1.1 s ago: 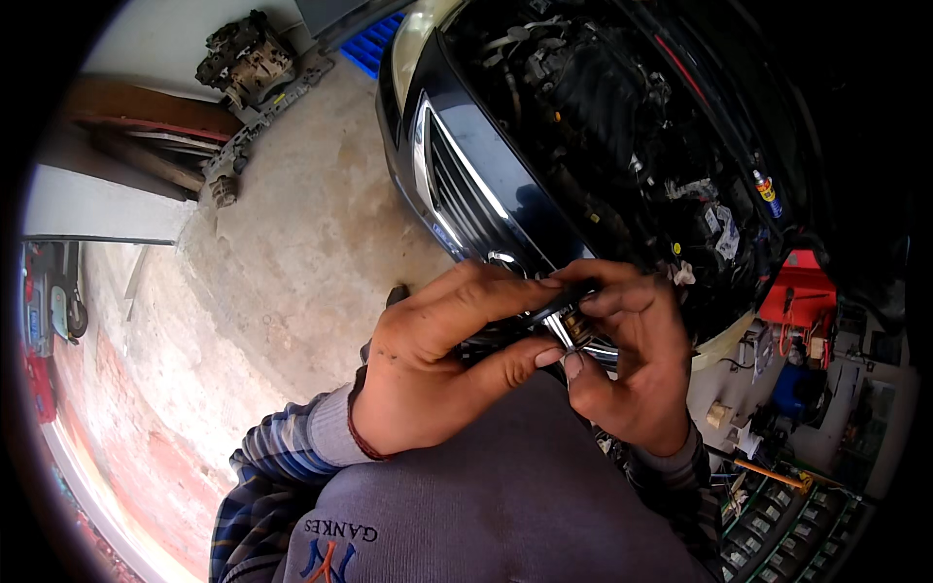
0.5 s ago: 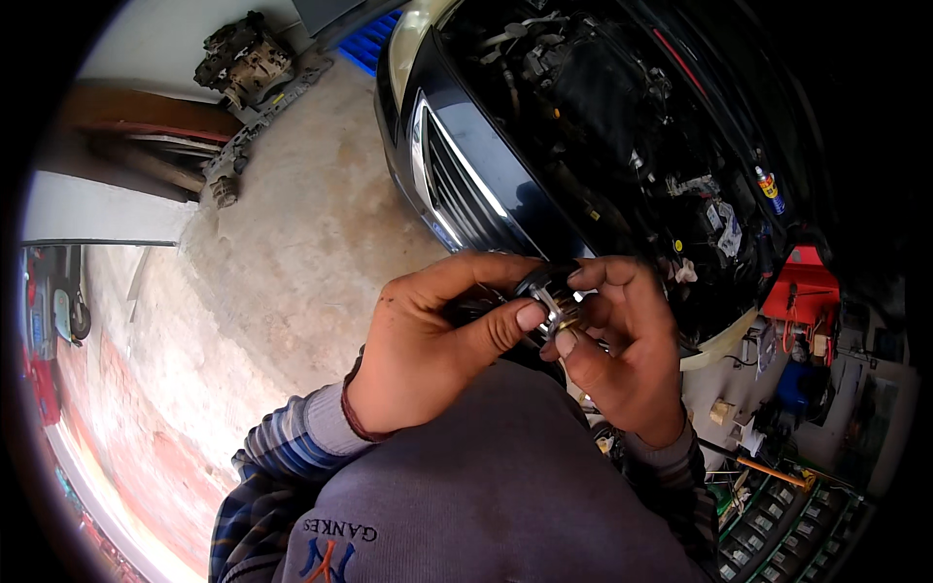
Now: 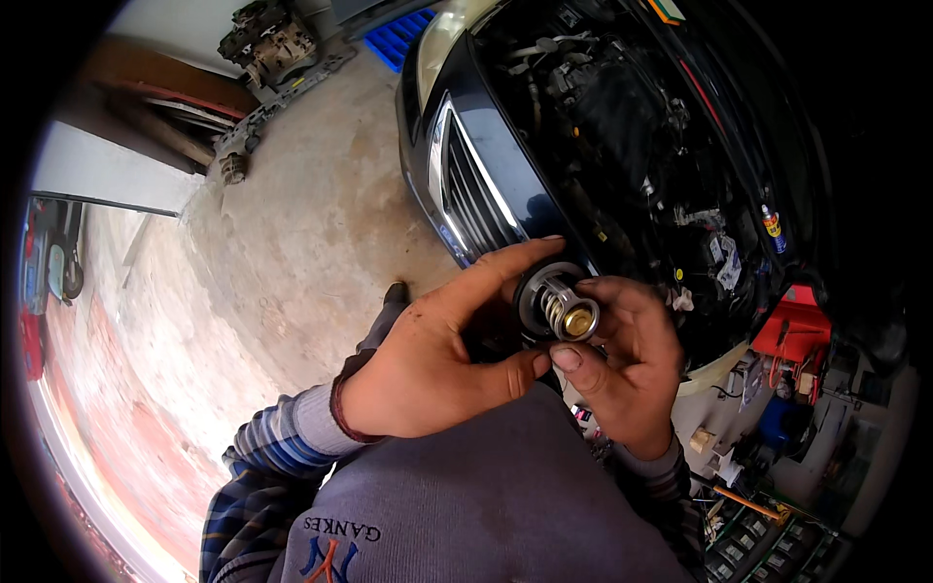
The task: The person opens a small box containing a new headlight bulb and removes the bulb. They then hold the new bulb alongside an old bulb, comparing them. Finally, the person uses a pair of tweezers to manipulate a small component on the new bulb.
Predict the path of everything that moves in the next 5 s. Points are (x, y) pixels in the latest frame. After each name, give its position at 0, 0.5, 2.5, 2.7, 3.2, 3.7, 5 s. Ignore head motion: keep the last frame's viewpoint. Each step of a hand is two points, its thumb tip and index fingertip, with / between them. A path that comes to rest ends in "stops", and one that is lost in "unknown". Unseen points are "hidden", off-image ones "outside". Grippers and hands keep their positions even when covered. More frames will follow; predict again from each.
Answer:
metal thermostat with spring and black housing: (560, 306) (542, 331) (696, 340) (702, 367) (648, 387) (631, 388) (630, 384)
thin metal pick tool with dark handle: hidden hidden (765, 293) (756, 358) (718, 392) (691, 405) (757, 392)
left hand: (554, 359)/(558, 249) (540, 398)/(561, 256) (693, 363)/(710, 320) (687, 382)/(716, 341) (635, 401)/(670, 357) (630, 406)/(651, 364) (642, 406)/(655, 366)
right hand: (559, 353)/(587, 280) (533, 398)/(577, 308) (767, 291)/(769, 281) (777, 362)/(787, 336) (715, 428)/(762, 398) (685, 438)/(728, 427) (778, 396)/(789, 380)

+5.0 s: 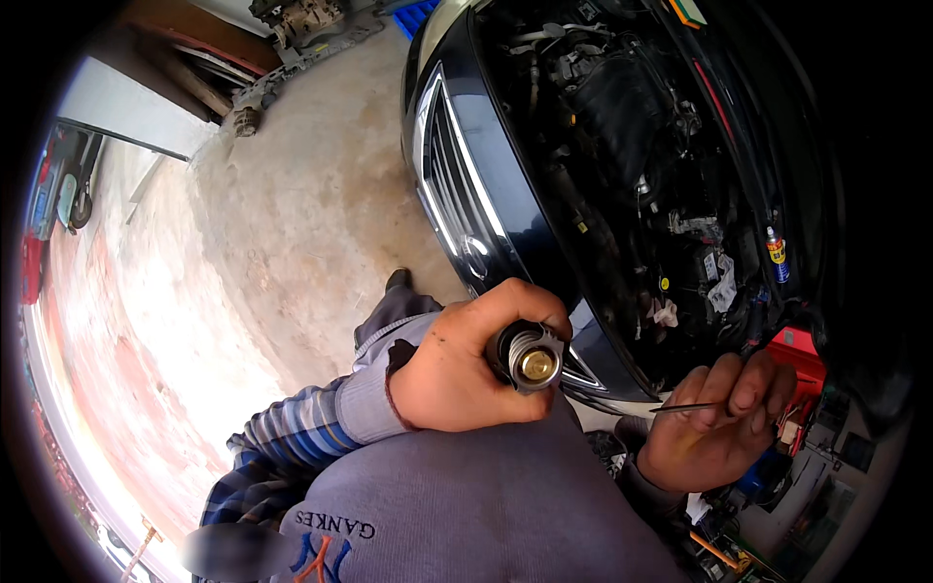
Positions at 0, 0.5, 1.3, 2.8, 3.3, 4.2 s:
metal thermostat with spring and black housing: (531, 357) (548, 386) (553, 403) (549, 389) (548, 397) (555, 385)
thin metal pick tool with dark handle: (714, 405) (667, 412) (647, 410) (614, 451) (616, 454) (697, 384)
left hand: (549, 392)/(565, 338) (557, 401)/(577, 357) (576, 432)/(585, 378) (552, 415)/(572, 365) (547, 414)/(572, 370) (569, 412)/(586, 358)
right hand: (745, 415)/(765, 396) (695, 452)/(749, 419) (682, 437)/(714, 415) (630, 500)/(667, 507) (627, 499)/(659, 510) (732, 422)/(755, 390)

